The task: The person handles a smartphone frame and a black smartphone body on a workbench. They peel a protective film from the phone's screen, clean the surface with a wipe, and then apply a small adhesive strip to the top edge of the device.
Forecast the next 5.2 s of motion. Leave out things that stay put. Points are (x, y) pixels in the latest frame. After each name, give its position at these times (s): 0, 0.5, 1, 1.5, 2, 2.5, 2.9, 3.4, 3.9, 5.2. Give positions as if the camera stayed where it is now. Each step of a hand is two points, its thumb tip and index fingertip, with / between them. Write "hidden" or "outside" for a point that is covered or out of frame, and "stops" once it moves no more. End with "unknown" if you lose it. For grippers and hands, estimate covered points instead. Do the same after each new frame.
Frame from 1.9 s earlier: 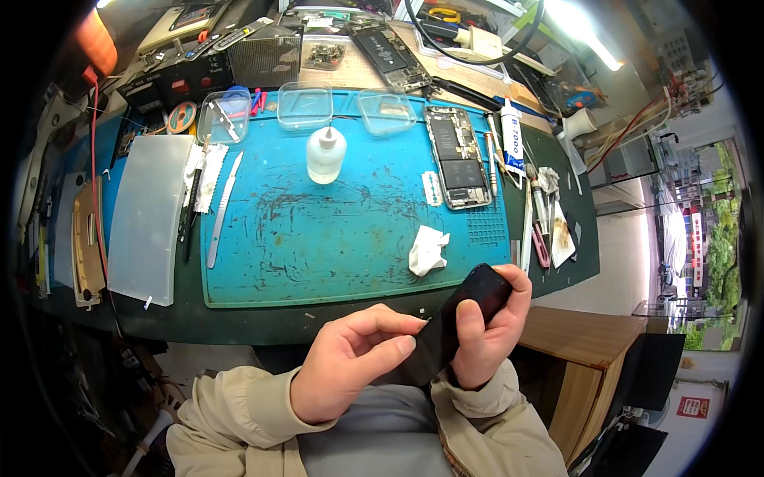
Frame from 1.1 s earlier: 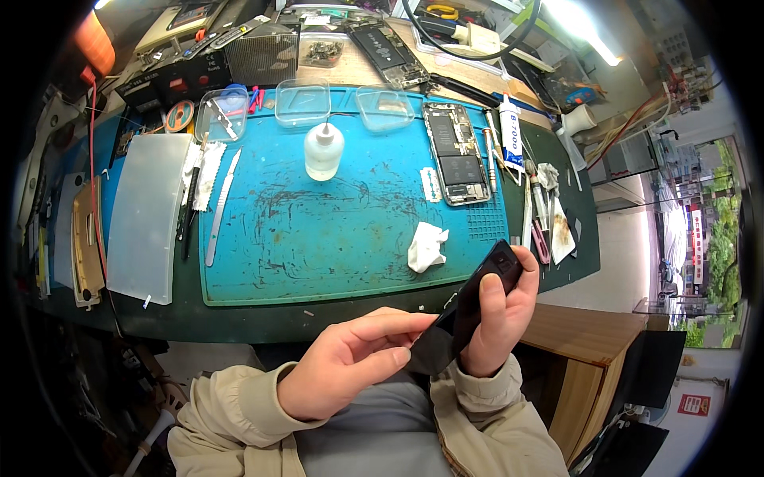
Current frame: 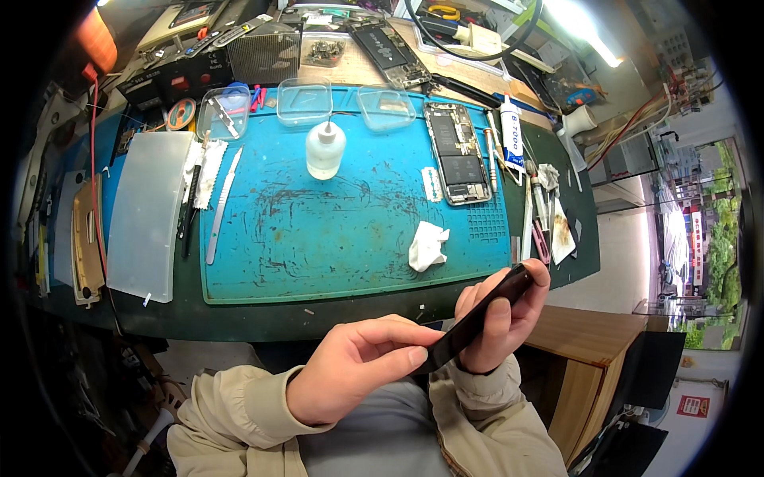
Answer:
black smartphone screen assembly: (474, 322) (463, 329) (439, 339) (439, 340) (409, 357) (429, 365) (421, 375) (419, 366) (414, 367) (401, 334)
left hand: (417, 359)/(439, 336) (425, 344)/(420, 346) (418, 336)/(419, 339) (414, 337)/(408, 335) (397, 282)/(395, 304) (414, 351)/(436, 291) (401, 331)/(415, 314) (381, 328)/(407, 279) (394, 345)/(424, 312) (365, 342)/(388, 315)
right hand: (492, 303)/(523, 261) (462, 321)/(500, 277) (440, 320)/(481, 274) (436, 324)/(474, 277) (400, 352)/(430, 299) (425, 348)/(434, 291) (411, 362)/(425, 304) (410, 352)/(433, 295) (407, 357)/(437, 305) (414, 334)/(422, 306)

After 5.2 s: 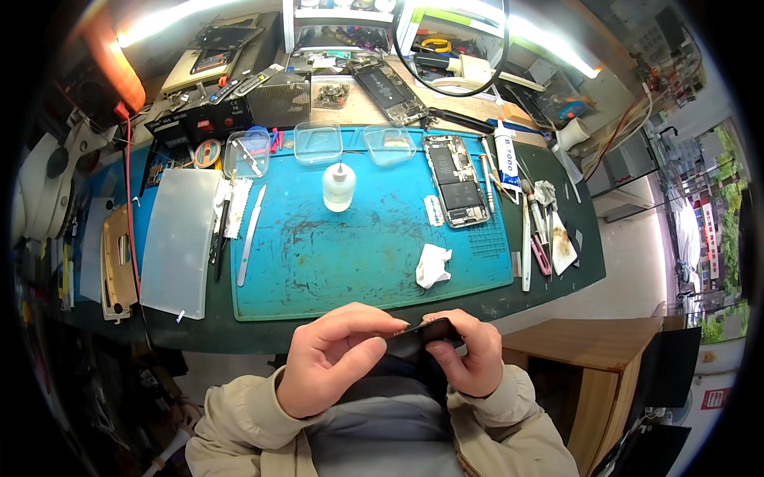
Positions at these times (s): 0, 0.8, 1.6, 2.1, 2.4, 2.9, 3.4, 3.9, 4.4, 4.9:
black smartphone screen assembly: (412, 343) (414, 341) (418, 344) (420, 346) (417, 347) (412, 355) (417, 353) (412, 348) (423, 347) (448, 348)
left hand: (379, 347)/(398, 324) (381, 343)/(397, 332) (382, 348)/(399, 332) (393, 345)/(388, 342) (390, 339)/(400, 324) (386, 359)/(406, 344) (391, 357)/(404, 347) (384, 354)/(389, 341) (389, 366)/(394, 351) (419, 372)/(424, 333)
right hand: (424, 344)/(429, 317) (428, 341)/(426, 310) (432, 343)/(430, 312) (429, 350)/(426, 317) (428, 351)/(423, 317) (429, 358)/(419, 327) (432, 357)/(422, 330) (450, 351)/(440, 332) (438, 357)/(449, 333) (445, 351)/(464, 334)

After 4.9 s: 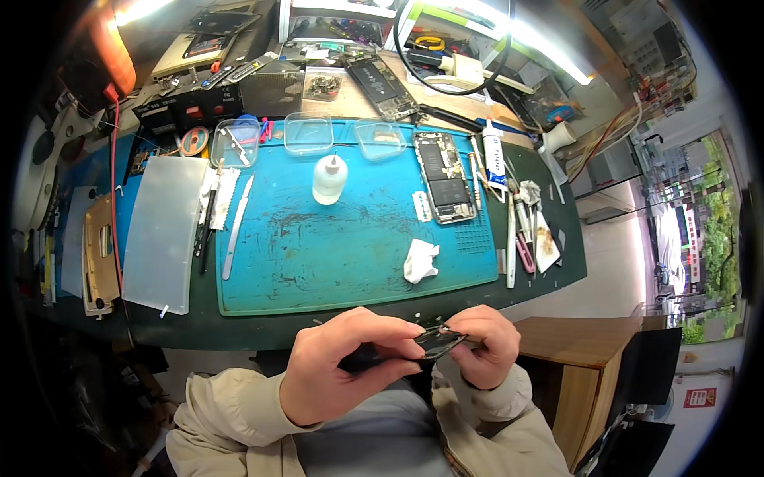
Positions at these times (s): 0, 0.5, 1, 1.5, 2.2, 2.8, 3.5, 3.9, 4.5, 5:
black smartphone screen assembly: (437, 343) (447, 339) (434, 364) (433, 382) (433, 387) (434, 387) (435, 388) (449, 363) (409, 343) (398, 337)
left hand: (410, 367)/(416, 329) (418, 368)/(420, 326) (417, 361)/(426, 333) (402, 379)/(411, 368) (415, 379)/(412, 379) (414, 377)/(412, 377) (414, 375)/(413, 375) (402, 346)/(405, 325) (371, 311)/(379, 290) (357, 295)/(366, 285)
right hand: (432, 346)/(451, 329) (427, 346)/(439, 328) (438, 361)/(417, 354) (436, 361)/(425, 355) (427, 363)/(424, 359) (427, 365)/(423, 363) (426, 363)/(419, 366) (449, 384)/(426, 384) (461, 319)/(367, 336) (447, 315)/(357, 329)

